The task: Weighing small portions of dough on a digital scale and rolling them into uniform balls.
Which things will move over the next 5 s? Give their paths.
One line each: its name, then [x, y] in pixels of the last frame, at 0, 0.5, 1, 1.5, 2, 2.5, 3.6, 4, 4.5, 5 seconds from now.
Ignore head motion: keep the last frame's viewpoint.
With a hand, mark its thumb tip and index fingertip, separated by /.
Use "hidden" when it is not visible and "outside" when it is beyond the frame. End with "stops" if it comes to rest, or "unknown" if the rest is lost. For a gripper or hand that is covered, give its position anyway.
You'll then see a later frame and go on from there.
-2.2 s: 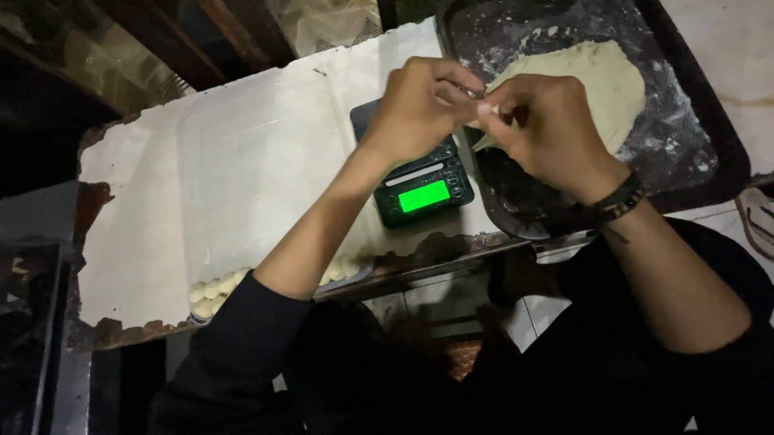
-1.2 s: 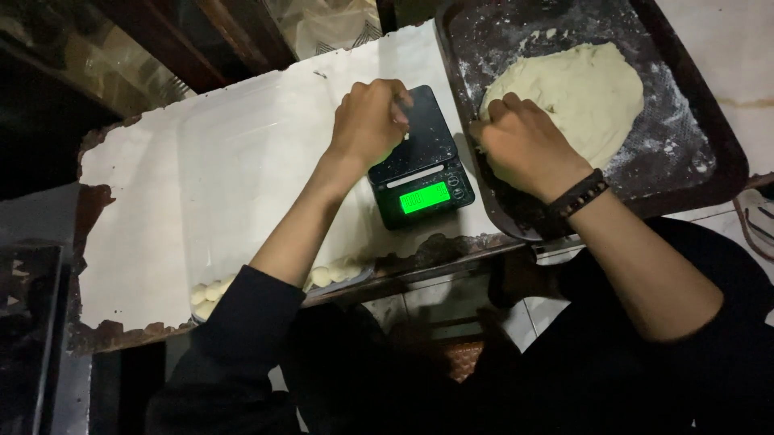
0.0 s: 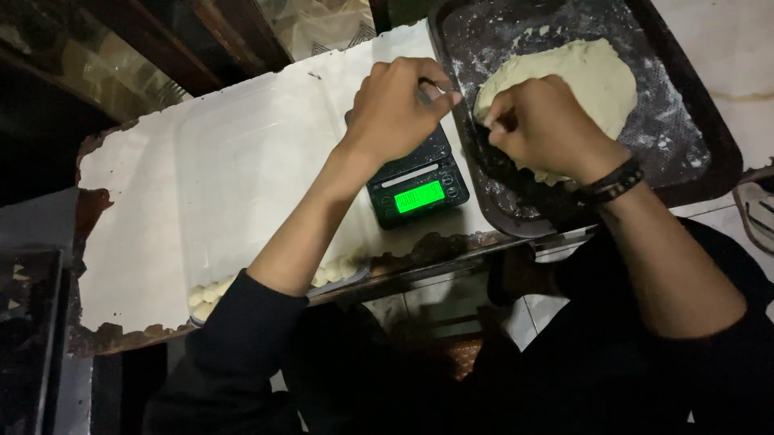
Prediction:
left hand: [457, 96]/[449, 89] [488, 107]/[472, 91] [393, 111]/[403, 114] [372, 119]/[391, 130] [399, 51]/[400, 60] [299, 63]/[306, 82] [459, 110]/[448, 103] [448, 66]/[447, 87] [306, 105]/[314, 115] [216, 213]/[247, 188]
right hand: [489, 132]/[490, 135] [480, 111]/[479, 61] [487, 119]/[483, 98] [488, 116]/[486, 99] [477, 108]/[508, 121] [497, 142]/[469, 119] [442, 145]/[447, 135] [511, 100]/[504, 100] [499, 161]/[504, 136] [395, 145]/[381, 143]

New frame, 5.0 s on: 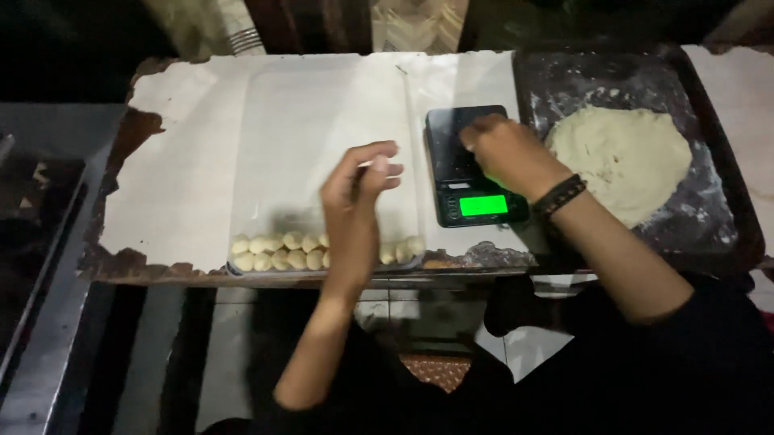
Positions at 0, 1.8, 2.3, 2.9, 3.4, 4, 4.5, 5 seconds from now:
small dough portion: [474, 137] [474, 137] [474, 137] [474, 137] [474, 137] [417, 184] [363, 230] [361, 239]
left hand: [386, 158]/[397, 145] [505, 168]/[515, 146] [480, 145]/[486, 126] [513, 75]/[497, 99] [423, 130]/[400, 114] [254, 188]/[249, 172] [231, 239]/[232, 226] [262, 239]/[273, 229]
right hand: [481, 152]/[467, 146] [440, 238]/[430, 153] [473, 262]/[439, 153] [685, 77]/[636, 5] [520, 96]/[535, 113] [474, 126]/[457, 127] [374, 234]/[359, 226] [374, 250]/[353, 231]

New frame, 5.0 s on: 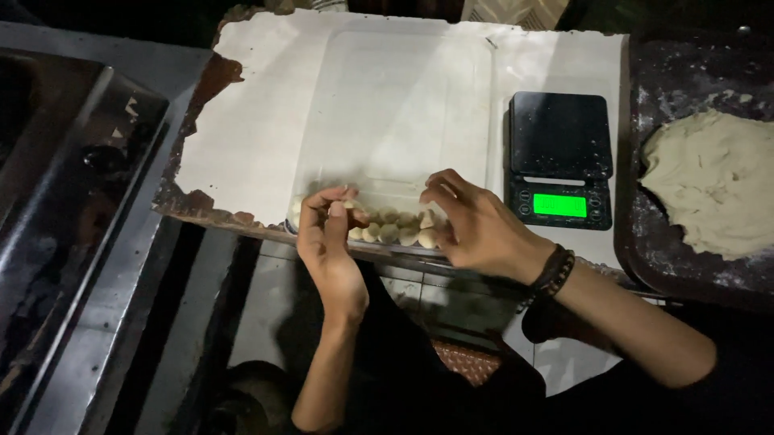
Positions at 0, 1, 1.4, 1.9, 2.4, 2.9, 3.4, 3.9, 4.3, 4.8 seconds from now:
small dough portion: [427, 220] [456, 216] [456, 216] [456, 216] [456, 216] hidden hidden hidden hidden hidden
small dough portion: hidden hidden outside outside outside [653, 124] [723, 128] stops
left hand: [335, 204]/[345, 196] [658, 298]/[666, 270] [710, 340]/[705, 281] [721, 181]/[677, 139] [648, 142]/[646, 130] [572, 140]/[567, 129] [599, 125]/[593, 112] [766, 135]/[733, 142] [718, 135]/[715, 113] [662, 126]/[655, 133]
right hand: [439, 234]/[422, 210] [696, 190]/[679, 165] [751, 171]/[745, 161] [679, 204]/[674, 141] [676, 160]/[666, 138] [668, 206]/[666, 173] [679, 185]/[676, 185] [752, 156]/[751, 152] [706, 153]/[706, 113] [700, 145]/[683, 115]

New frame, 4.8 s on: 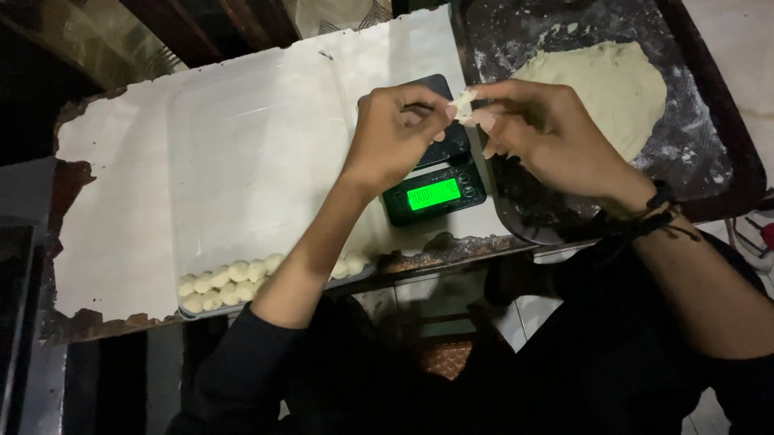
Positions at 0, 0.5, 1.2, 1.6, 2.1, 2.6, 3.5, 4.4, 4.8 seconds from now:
left hand: [454, 109]/[454, 117] [464, 106]/[447, 106] [405, 127]/[407, 127] [446, 95]/[437, 102] [472, 103]/[460, 100] [505, 98]/[494, 90] [402, 110]/[408, 91] [432, 87]/[424, 99] [442, 91]/[434, 104]
right hand: [479, 123]/[466, 93] [474, 129]/[451, 97] [516, 153]/[516, 132] [518, 126]/[523, 140] [533, 130]/[524, 127] [476, 143]/[465, 99] [512, 144]/[504, 135] [527, 169]/[513, 150] [542, 137]/[517, 128]

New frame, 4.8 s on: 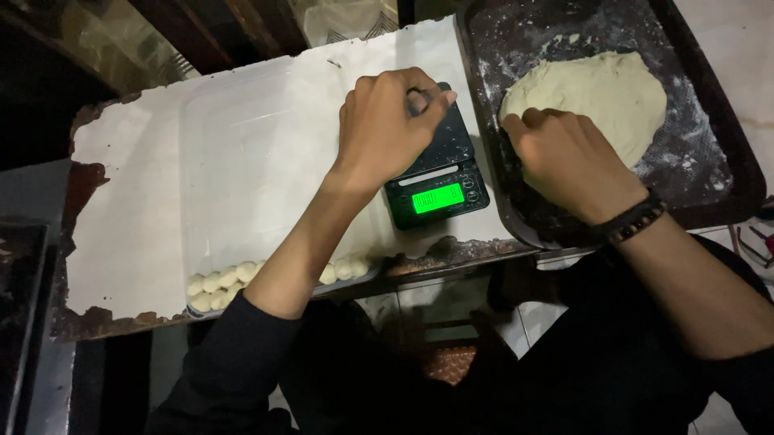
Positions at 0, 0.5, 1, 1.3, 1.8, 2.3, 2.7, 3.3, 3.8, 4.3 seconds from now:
left hand: [448, 94]/[440, 107] [498, 83]/[496, 95] [472, 118]/[486, 116] [424, 95]/[437, 86] [421, 110]/[432, 92] [414, 123]/[423, 96] [434, 93]/[428, 83] [452, 91]/[447, 83] [453, 93]/[448, 86] [493, 107]/[492, 105]
right hand: [545, 140]/[521, 132] [492, 151]/[496, 96] [505, 131]/[511, 86] [509, 111]/[513, 119] [502, 150]/[521, 144] [538, 162]/[503, 130] [531, 152]/[505, 141] [531, 152]/[520, 140] [527, 141]/[524, 145] [524, 122]/[510, 123]

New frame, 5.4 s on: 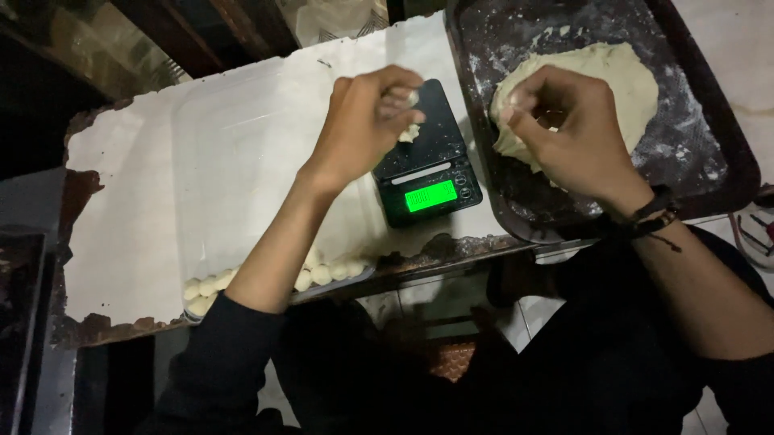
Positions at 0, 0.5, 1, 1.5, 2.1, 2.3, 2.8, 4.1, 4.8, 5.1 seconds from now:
left hand: [423, 116]/[423, 85] [412, 133]/[419, 96] [417, 102]/[418, 79] [427, 89]/[428, 82] [423, 90]/[424, 85] [425, 95]/[429, 91] [428, 100]/[429, 98] [463, 115]/[472, 111] [417, 136]/[416, 114] [421, 100]/[425, 101]
right hand: [507, 112]/[516, 115] [481, 132]/[496, 145] [501, 115]/[512, 139] [504, 114]/[520, 126] [526, 144]/[515, 144] [506, 138]/[505, 130] [531, 140]/[521, 136] [485, 153]/[465, 119] [489, 132]/[509, 148] [495, 126]/[509, 140]

